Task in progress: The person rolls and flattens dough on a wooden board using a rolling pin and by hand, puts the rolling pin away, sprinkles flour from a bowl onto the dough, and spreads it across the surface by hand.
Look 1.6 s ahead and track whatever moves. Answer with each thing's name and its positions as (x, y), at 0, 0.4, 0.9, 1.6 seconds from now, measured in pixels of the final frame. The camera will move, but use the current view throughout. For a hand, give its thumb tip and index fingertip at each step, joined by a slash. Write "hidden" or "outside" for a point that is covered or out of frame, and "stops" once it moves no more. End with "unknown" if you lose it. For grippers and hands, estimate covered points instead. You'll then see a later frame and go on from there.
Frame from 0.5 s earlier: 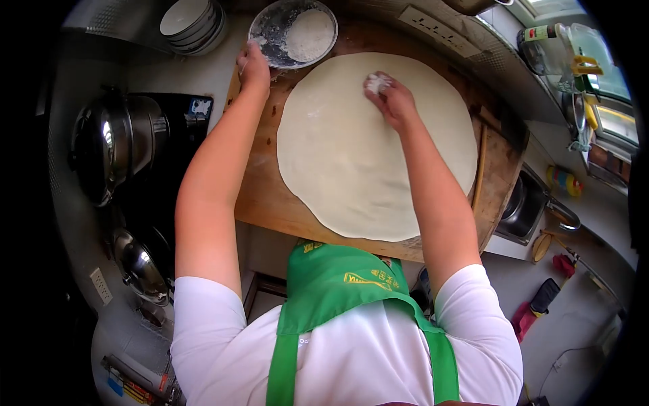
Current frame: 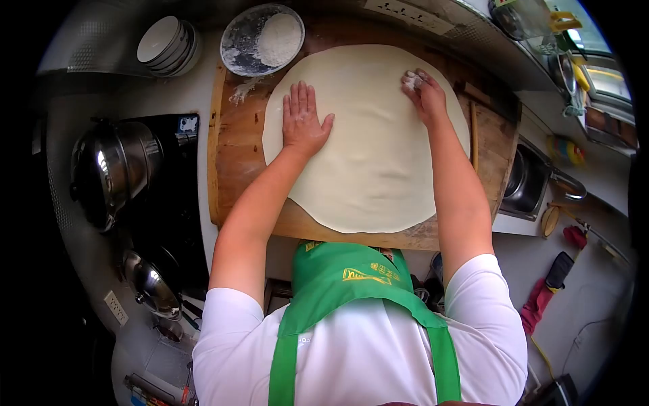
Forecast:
handful of white flour: (412, 80) (412, 201) hidden hidden
left hand: (333, 116)/(312, 85) (386, 198)/(400, 176) (329, 173)/(317, 144) (294, 107)/(265, 93)
right hand: (423, 87)/(421, 76) (406, 201)/(405, 190) (371, 173)/(372, 156) (341, 89)/(351, 61)

